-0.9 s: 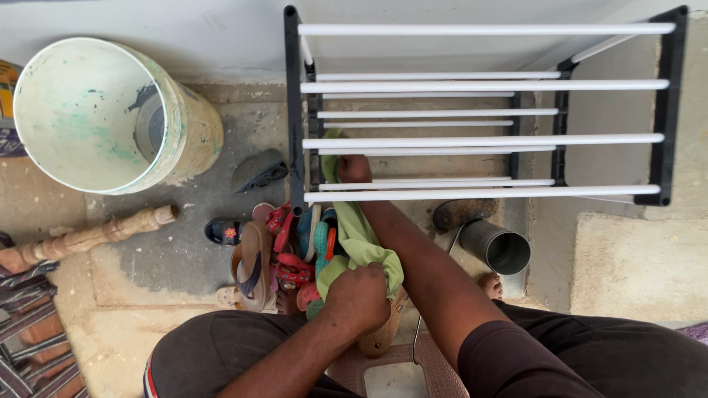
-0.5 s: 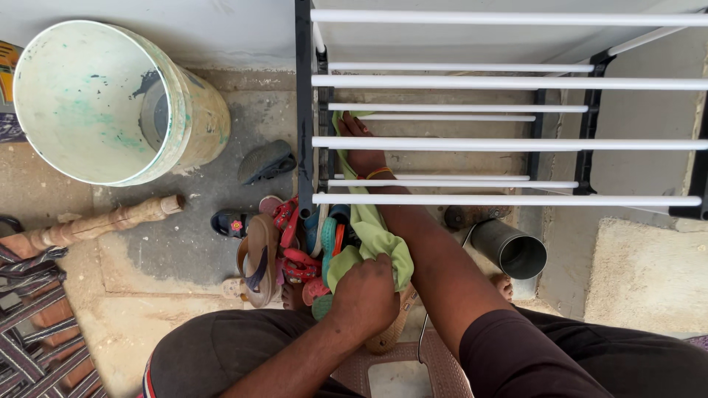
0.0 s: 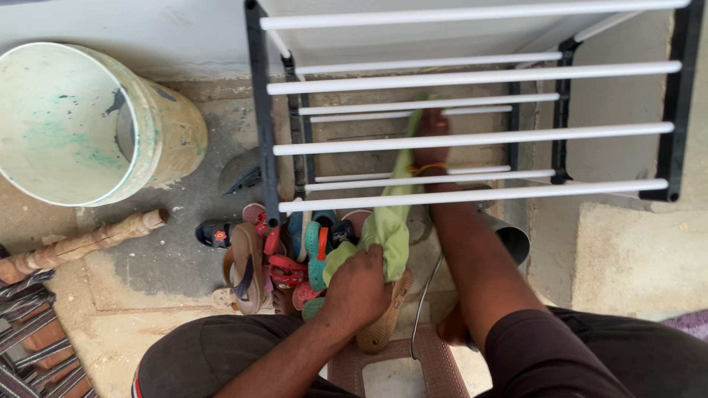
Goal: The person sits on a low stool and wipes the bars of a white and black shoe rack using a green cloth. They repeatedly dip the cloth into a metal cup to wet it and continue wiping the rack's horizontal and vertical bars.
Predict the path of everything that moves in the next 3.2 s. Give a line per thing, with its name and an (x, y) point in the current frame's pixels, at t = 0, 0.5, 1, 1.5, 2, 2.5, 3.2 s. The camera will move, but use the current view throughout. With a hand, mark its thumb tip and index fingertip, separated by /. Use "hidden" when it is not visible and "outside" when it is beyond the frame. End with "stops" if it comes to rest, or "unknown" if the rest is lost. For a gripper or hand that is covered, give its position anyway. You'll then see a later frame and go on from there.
green cloth: (389, 221) (415, 215) (351, 227) (372, 223) (426, 212) (414, 202) (352, 207)
left hand: (391, 281)/(375, 262) (408, 279)/(399, 252) (371, 300)/(362, 279) (386, 292)/(370, 272) (419, 285)/(405, 260) (409, 274)/(401, 244) (382, 269)/(367, 239)
right hand: (425, 120)/(428, 109) (459, 124)/(471, 106) (336, 141)/(329, 124) (389, 134)/(388, 120) (483, 119)/(496, 100) (444, 110)/(471, 93) (323, 128)/(322, 100)

